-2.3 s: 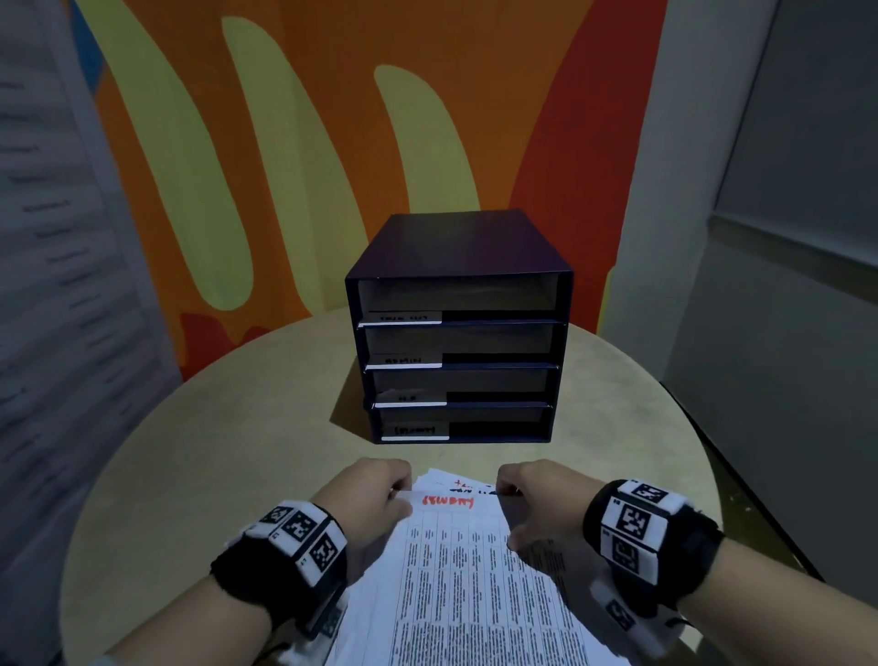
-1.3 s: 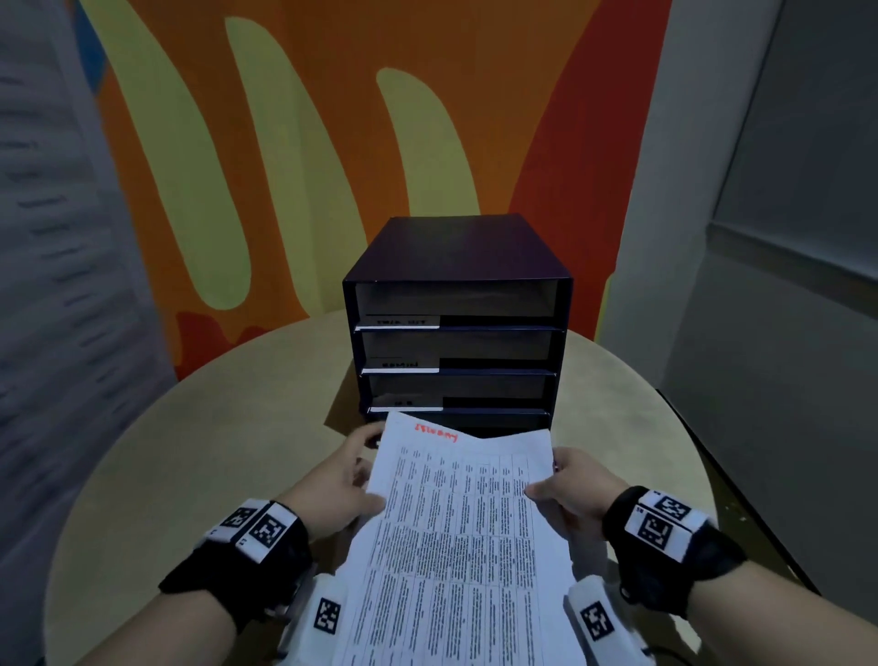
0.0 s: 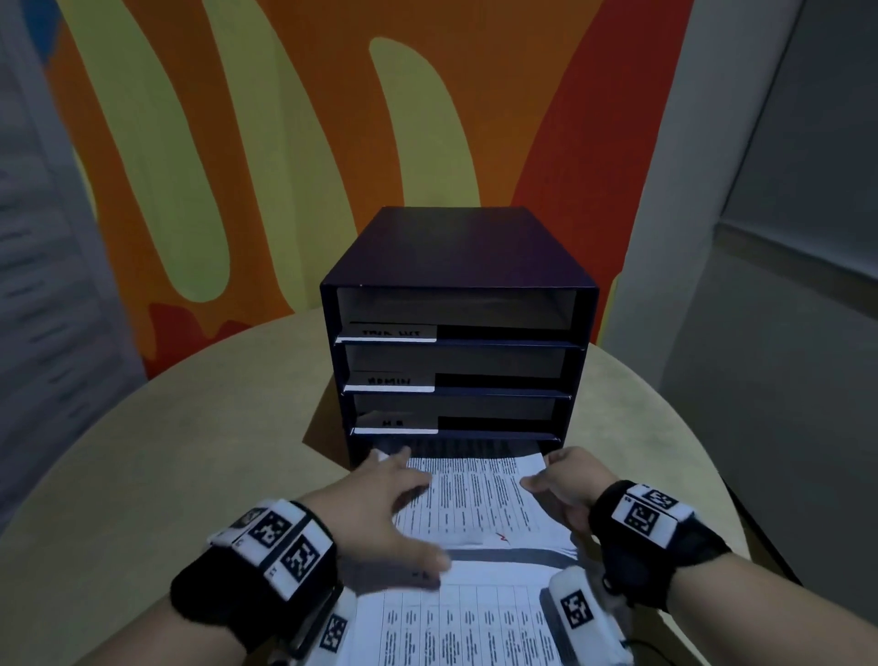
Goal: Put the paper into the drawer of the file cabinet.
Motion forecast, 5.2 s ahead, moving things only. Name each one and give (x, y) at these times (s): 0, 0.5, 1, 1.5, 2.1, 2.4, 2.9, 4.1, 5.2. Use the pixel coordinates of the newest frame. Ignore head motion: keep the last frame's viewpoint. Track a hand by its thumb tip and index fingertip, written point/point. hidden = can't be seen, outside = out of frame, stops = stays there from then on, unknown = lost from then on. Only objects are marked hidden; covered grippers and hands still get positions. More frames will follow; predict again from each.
printed paper with red SECURITY heading: (466, 494) (475, 479) (464, 470) (465, 462) hidden hidden hidden hidden hidden
printed paper with red HR heading: (460, 625) (460, 625) (460, 625) (460, 625) (460, 625) (460, 625) (460, 625) (460, 625) (466, 660)
left hand: (455, 563)/(436, 470) (422, 499)/(450, 475) (425, 474)/(437, 474) (428, 467)/(437, 475) (436, 469)/(417, 471) (446, 460)/(412, 478) (445, 461)/(409, 482) (416, 461)/(413, 447) (399, 575)/(382, 572)
right hand: (518, 485)/(537, 476) (513, 480)/(533, 479) (490, 483)/(479, 491) (502, 492)/(489, 472) (463, 472)/(484, 476) (461, 466)/(482, 468) (469, 465)/(490, 474) (518, 457)/(518, 470) (539, 636)/(536, 555)

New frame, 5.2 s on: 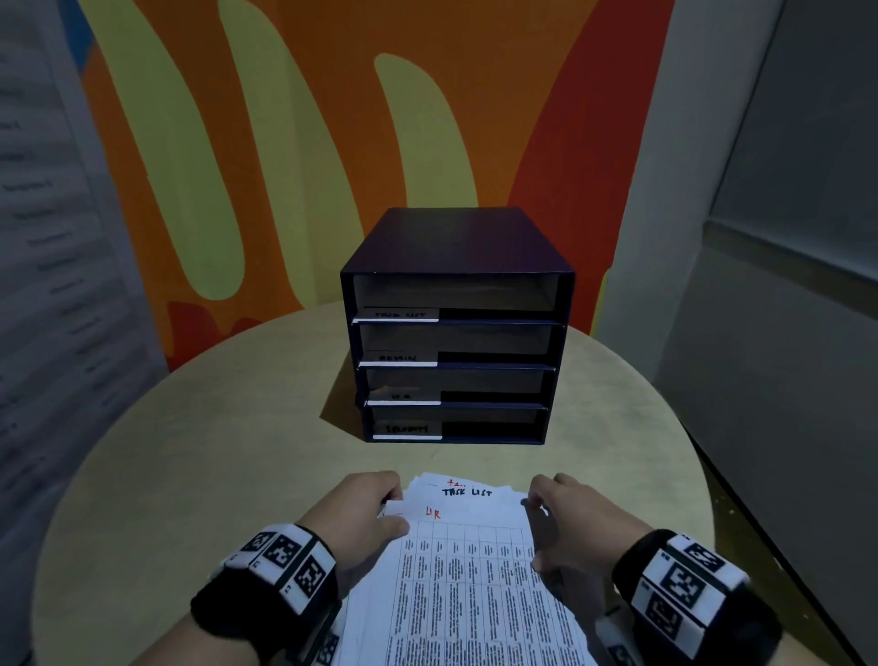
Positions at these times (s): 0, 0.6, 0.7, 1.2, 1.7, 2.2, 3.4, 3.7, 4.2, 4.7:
printed paper with red HR heading: (466, 597) (466, 573) (461, 569) (460, 560) (453, 557) (458, 553) (456, 454) (470, 424) (463, 422) (461, 403)
left hand: (409, 514)/(395, 511) (387, 472)/(388, 490) (382, 465)/(388, 481) (373, 450)/(365, 466) (375, 423)/(364, 442) (377, 427)/(376, 438) (371, 428)/(378, 401) (455, 460)/(417, 382) (408, 444)/(426, 432) (423, 406)/(438, 403)
right hand: (527, 563)/(525, 501) (538, 481)/(556, 480) (532, 489)/(544, 479) (537, 465)/(526, 455) (526, 456)/(513, 453) (534, 481)/(514, 470) (529, 453)/(529, 435) (528, 433)/(527, 427) (513, 420)/(524, 406) (488, 401)/(481, 409)

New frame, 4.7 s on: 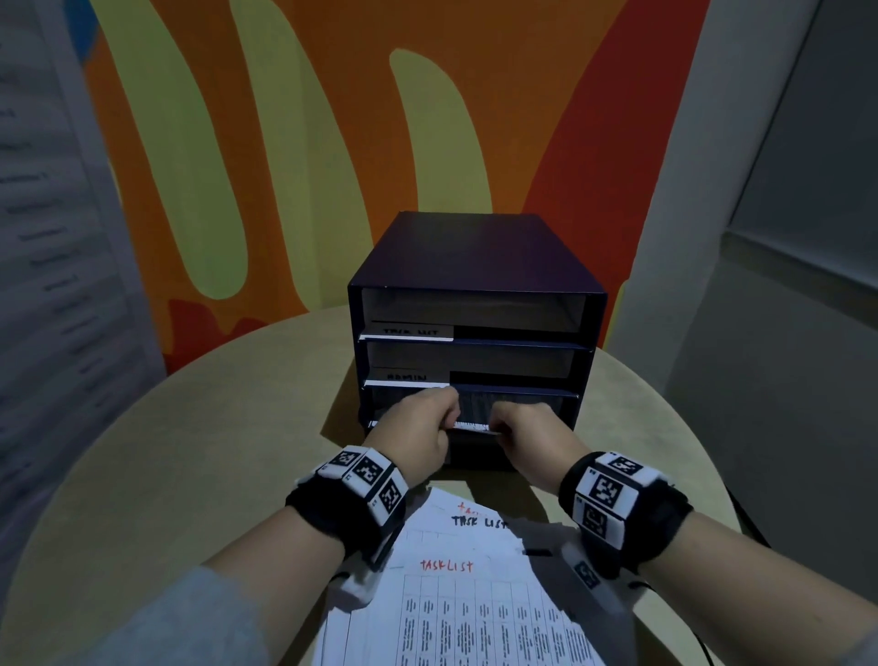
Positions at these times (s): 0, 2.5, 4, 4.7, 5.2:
printed paper with red TASKLIST heading: (480, 618) (480, 618) (482, 653) (458, 616) (454, 613)
left hand: (433, 433)/(450, 431) (427, 419)/(422, 432) (434, 566)/(415, 557) (391, 478)/(392, 485) (395, 494)/(403, 481)
right hand: (504, 428)/(496, 437) (512, 427)/(511, 422) (522, 582)/(533, 553) (538, 495)/(549, 494) (540, 515)/(553, 519)

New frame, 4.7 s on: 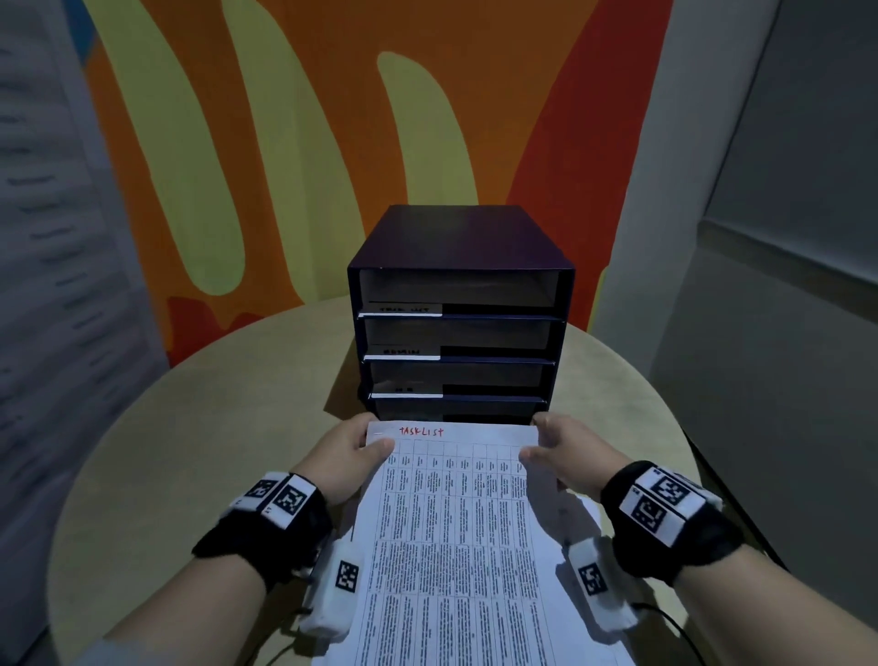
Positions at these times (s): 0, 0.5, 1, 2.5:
printed paper with red TASKLIST heading: (453, 556) (450, 557) (454, 539) (462, 370)
left hand: (391, 436)/(391, 443) (394, 453)/(401, 444) (385, 420)/(394, 414) (425, 466)/(457, 355)
right hand: (520, 448)/(530, 447) (522, 467)/(533, 468) (514, 442)/(525, 429) (529, 326)/(541, 330)

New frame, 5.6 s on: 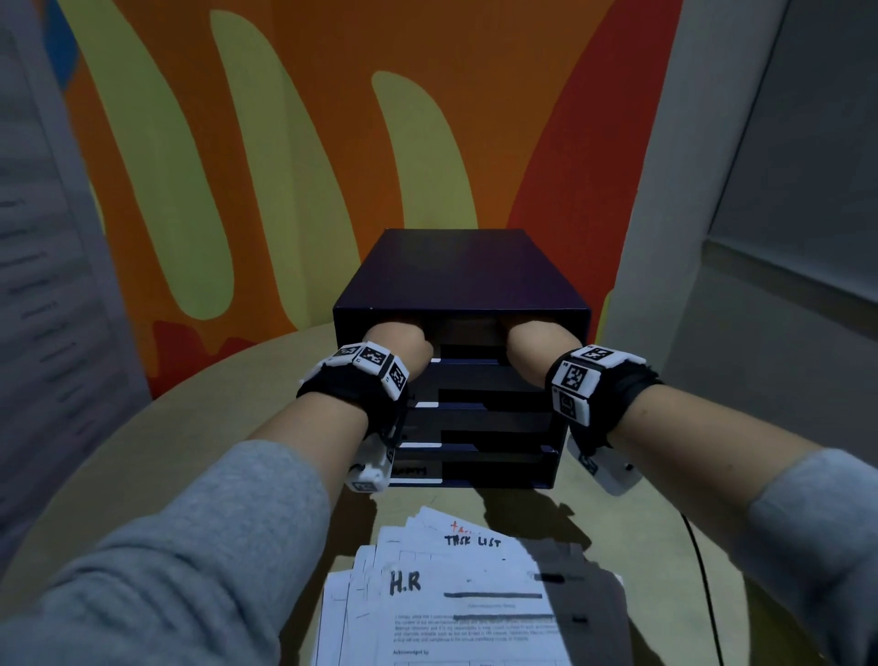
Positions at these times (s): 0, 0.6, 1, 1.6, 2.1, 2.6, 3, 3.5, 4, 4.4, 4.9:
table form with black H.R heading: (487, 621) (487, 621) (487, 621) (487, 621) (480, 652) (478, 619) (464, 644) (456, 634) (462, 594) (459, 587) (456, 520)
left hand: (412, 341)/(405, 358) (442, 342)/(399, 385) (431, 405)/(415, 352) (417, 640)/(396, 578) (413, 599)/(404, 559) (379, 504)/(370, 512) (396, 533)/(382, 533) (392, 518)/(378, 522) (373, 486)/(369, 483) (369, 503)/(361, 502) (380, 466)/(383, 475)
right hand: (527, 349)/(534, 368) (504, 347)/(509, 365) (521, 408)/(514, 350) (526, 638)/(532, 581) (515, 619)/(517, 557) (527, 515)/(549, 514) (520, 536)/(533, 534) (524, 523)/(537, 529) (526, 511)/(521, 514) (526, 503)/(525, 513) (526, 475)/(533, 473)

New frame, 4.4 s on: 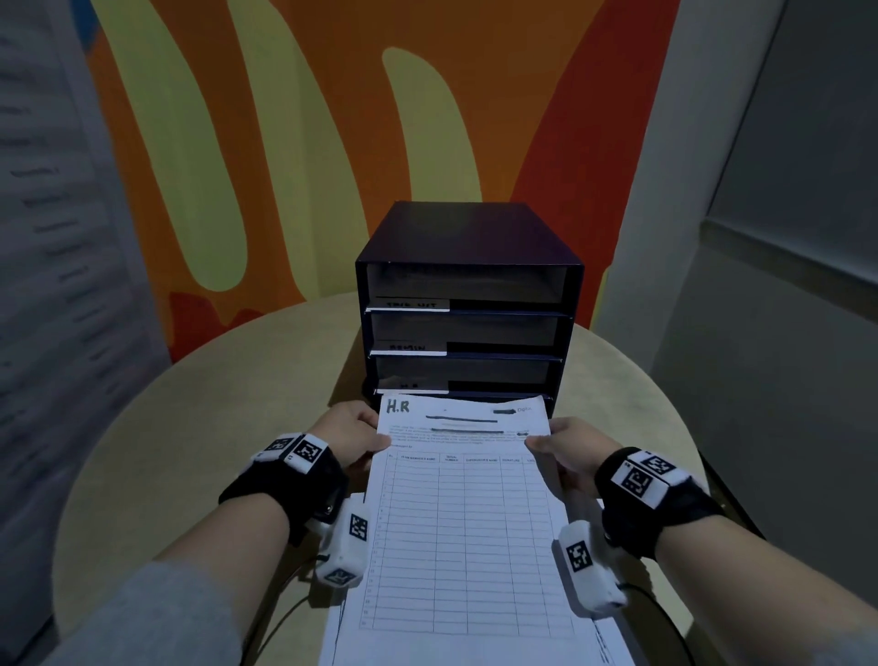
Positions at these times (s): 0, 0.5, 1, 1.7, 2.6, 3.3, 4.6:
table form with black H.R heading: (462, 522) (460, 464) (469, 446) (478, 413) (464, 387) hidden hidden
left hand: (385, 437)/(379, 435) (395, 407)/(397, 415) (401, 410)/(393, 420) (467, 492)/(453, 393) (435, 392)/(441, 377) (467, 392)/(432, 401) (447, 386)/(427, 398)
right hand: (523, 440)/(522, 449) (524, 417)/(530, 415) (526, 421)/(524, 410) (531, 399)/(528, 397) (510, 396)/(483, 387) (475, 384)/(469, 387) (482, 386)/(497, 395)

